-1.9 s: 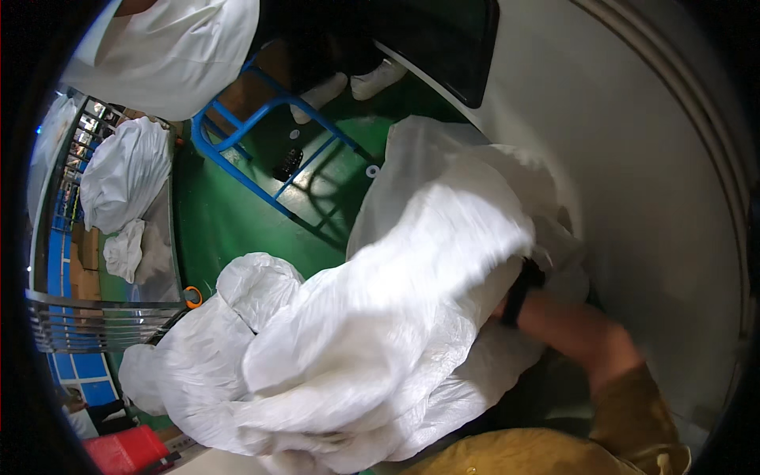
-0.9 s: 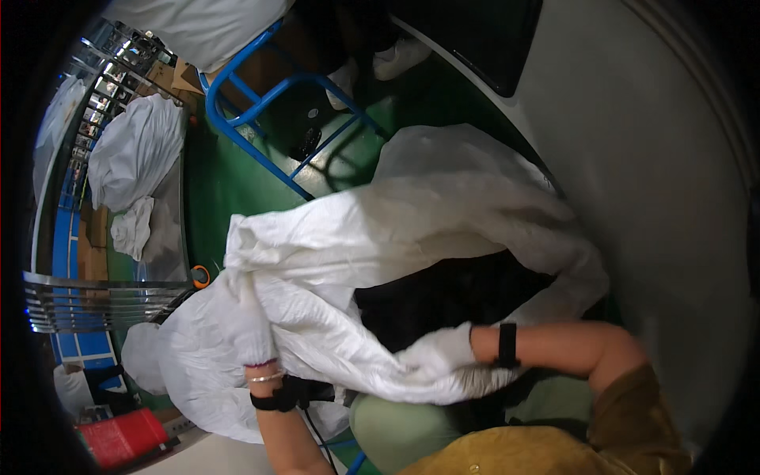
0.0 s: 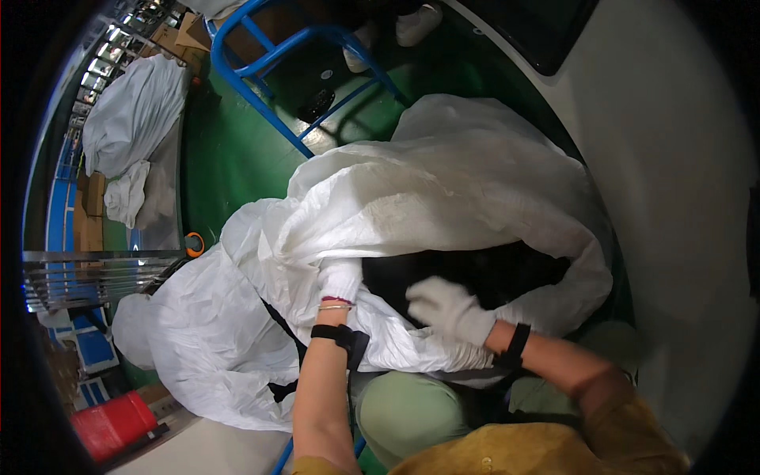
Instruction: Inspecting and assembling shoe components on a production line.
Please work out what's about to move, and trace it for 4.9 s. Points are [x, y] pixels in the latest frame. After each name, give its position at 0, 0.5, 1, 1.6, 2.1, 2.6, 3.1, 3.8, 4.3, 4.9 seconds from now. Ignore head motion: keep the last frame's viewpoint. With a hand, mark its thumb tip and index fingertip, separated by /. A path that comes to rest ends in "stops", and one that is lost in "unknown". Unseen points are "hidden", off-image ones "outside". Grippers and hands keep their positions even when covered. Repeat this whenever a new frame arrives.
white woven sack with rolled rim: [445, 249] [447, 248] [460, 246] [460, 248] [457, 243] [460, 243] [453, 243] [455, 247] [444, 249] [439, 247]
left hand: [354, 266]/[350, 258] [364, 285]/[348, 256] [391, 286]/[369, 268] [392, 267]/[384, 260] [379, 274]/[371, 264] [375, 274]/[370, 256] [393, 306]/[394, 317] [363, 298]/[367, 305] [324, 294]/[344, 281] [333, 271]/[343, 272]
right hand: [416, 308]/[410, 295] [426, 200]/[432, 195] unknown

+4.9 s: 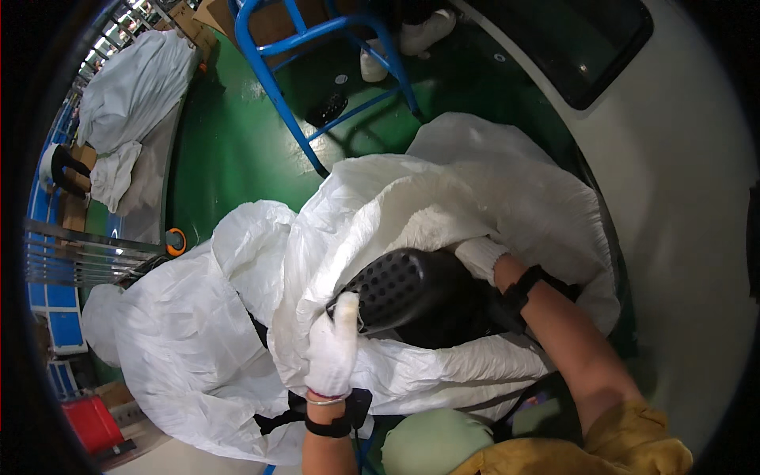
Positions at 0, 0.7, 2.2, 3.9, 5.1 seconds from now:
tall stack of black soles: [413, 294] [464, 290] hidden hidden hidden
left hand: [338, 293]/[346, 294] [365, 274]/[352, 251] unknown
right hand: [446, 248]/[445, 236] [542, 323]/[533, 270] unknown

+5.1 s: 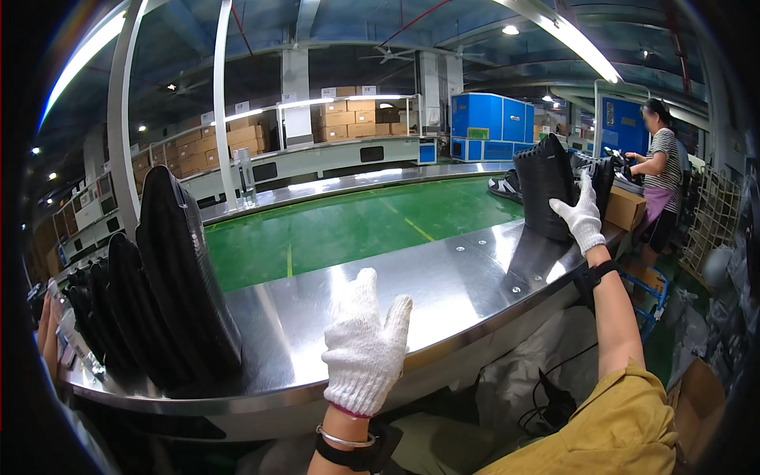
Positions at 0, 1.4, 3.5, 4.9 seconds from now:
left hand: [403, 304]/[365, 276] outside unknown
right hand: [553, 200]/[585, 171] [363, 386]/[344, 381] outside outside

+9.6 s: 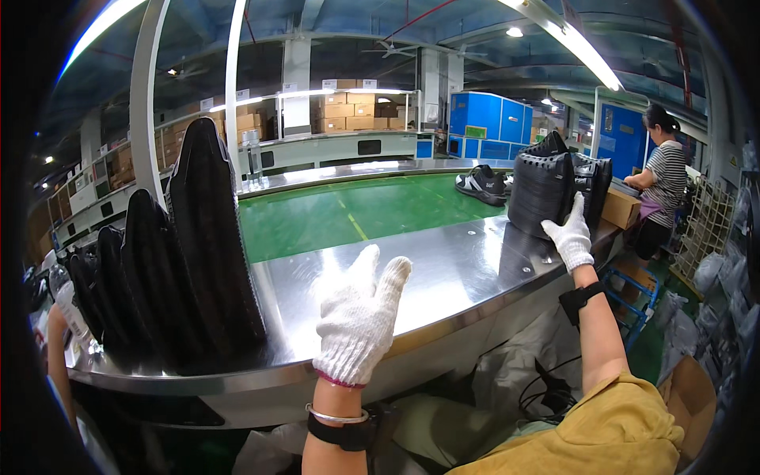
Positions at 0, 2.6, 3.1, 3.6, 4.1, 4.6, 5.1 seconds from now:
short stack of black soles: [541, 195] hidden hidden hidden hidden [516, 177] [516, 177]
left hand: [404, 266]/[368, 256] outside outside outside outside outside outside

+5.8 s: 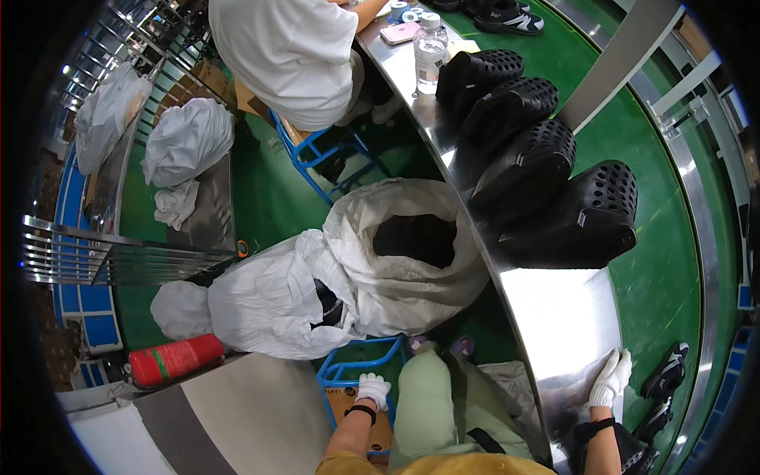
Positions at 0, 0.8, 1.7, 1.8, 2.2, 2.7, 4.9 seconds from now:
left hand: [382, 408]/[384, 390] [385, 410]/[384, 391] [472, 360]/[472, 358] [445, 358]/[446, 356] [412, 359]/[415, 358] [436, 330]/[440, 330] [566, 378]/[569, 371]
right hand: [617, 352]/[623, 352] [616, 347]/[620, 349] [596, 353]/[606, 354] [594, 351]/[601, 353] [589, 352]/[598, 354] [591, 342]/[599, 343] outside

